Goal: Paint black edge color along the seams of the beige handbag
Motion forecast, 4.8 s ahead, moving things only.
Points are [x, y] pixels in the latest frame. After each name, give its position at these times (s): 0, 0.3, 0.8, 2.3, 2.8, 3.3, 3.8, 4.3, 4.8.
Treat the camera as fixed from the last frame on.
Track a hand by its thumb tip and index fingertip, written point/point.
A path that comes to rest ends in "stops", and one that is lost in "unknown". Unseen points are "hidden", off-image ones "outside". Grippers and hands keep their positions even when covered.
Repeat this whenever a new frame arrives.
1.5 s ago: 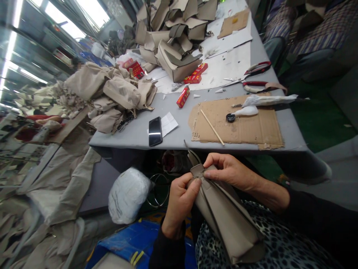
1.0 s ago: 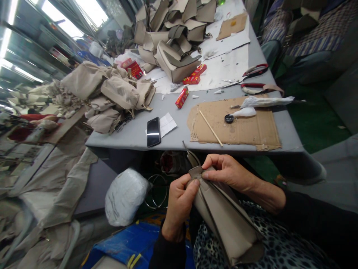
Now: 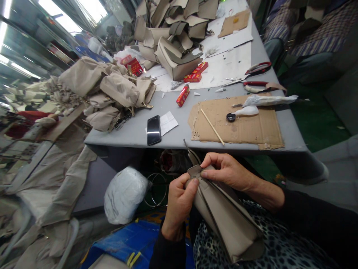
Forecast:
left hand: [198, 178]/[202, 180] [197, 178]/[201, 181] [196, 178]/[199, 184] [190, 183]/[192, 189] [190, 183]/[193, 186] [192, 184]/[195, 187] [193, 183]/[195, 185] [192, 183]/[193, 190] [192, 184]/[193, 192]
right hand: [200, 176]/[204, 170] [201, 175]/[204, 170] [201, 175]/[203, 171] [200, 176]/[199, 175] stops

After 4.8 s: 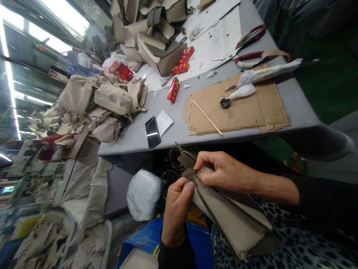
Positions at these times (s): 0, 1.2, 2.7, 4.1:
beige leather handbag: [232, 211] [232, 212] [226, 229] [226, 228]
left hand: [193, 182]/[197, 188] [194, 181]/[196, 183] [194, 195]/[199, 197] [194, 193]/[196, 201]
right hand: [201, 177]/[198, 175] [199, 177]/[199, 175] [199, 189]/[200, 183] [200, 188]/[201, 182]

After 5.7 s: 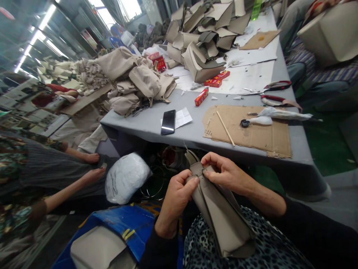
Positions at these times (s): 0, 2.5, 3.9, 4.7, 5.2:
beige leather handbag: [221, 211] [204, 188] [222, 201] stops
left hand: [199, 177]/[198, 183] [201, 180]/[199, 179] [199, 171]/[198, 171] stops
right hand: [207, 175]/[202, 168] [202, 179]/[193, 175] [205, 168]/[194, 166] stops

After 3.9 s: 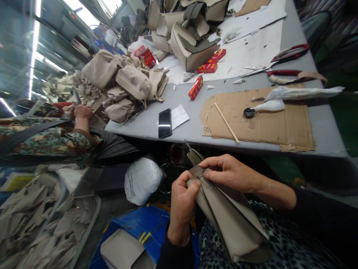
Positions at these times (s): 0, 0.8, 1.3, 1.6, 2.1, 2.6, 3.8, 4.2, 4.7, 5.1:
left hand: [200, 179]/[200, 177] [199, 178]/[200, 177] [200, 178]/[200, 178] [200, 178]/[200, 177] [199, 179]/[199, 180] [197, 183]/[197, 183] [196, 184]/[196, 187] stops
right hand: [205, 177]/[194, 175] [204, 177]/[194, 175] [205, 176]/[194, 175] [205, 176]/[194, 175] [205, 176]/[194, 175] [205, 178]/[196, 178] [207, 182]/[196, 180] [206, 183]/[198, 178] [205, 183]/[204, 179] [203, 183]/[201, 179]

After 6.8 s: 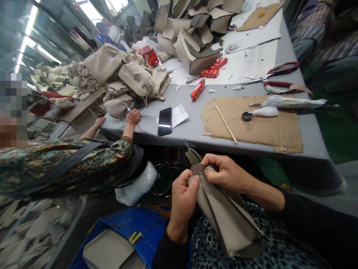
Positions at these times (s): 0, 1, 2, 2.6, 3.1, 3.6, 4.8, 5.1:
left hand: [199, 176]/[196, 185] [199, 175]/[199, 181] [199, 175]/[197, 184] [199, 176]/[198, 184] [203, 175]/[203, 184] [205, 177]/[204, 187] [202, 178]/[203, 188] [205, 180]/[204, 187]
right hand: [206, 176]/[204, 173] [207, 176]/[205, 173] [210, 175]/[206, 173] [209, 175]/[205, 174] [207, 171]/[209, 171] [209, 172]/[212, 170] [210, 175]/[209, 173] [211, 178]/[210, 173]

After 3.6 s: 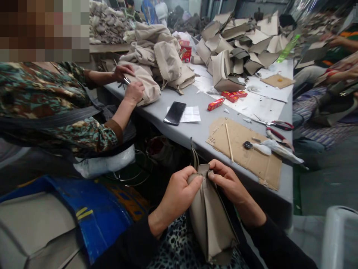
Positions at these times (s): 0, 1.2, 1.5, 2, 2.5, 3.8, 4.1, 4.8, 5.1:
left hand: [202, 176]/[197, 186] [200, 177]/[195, 186] [201, 179]/[196, 186] [199, 178]/[192, 187] [199, 179]/[192, 187] [195, 178]/[198, 179] [196, 177]/[200, 178] [195, 175]/[194, 175] [195, 177]/[193, 165]
right hand: [208, 174]/[208, 174] [210, 177]/[207, 174] [210, 179]/[208, 175] [209, 183]/[207, 177] [202, 184]/[206, 176] [199, 184]/[200, 177] [201, 182]/[202, 176] [204, 180]/[206, 174] [202, 183]/[203, 176]

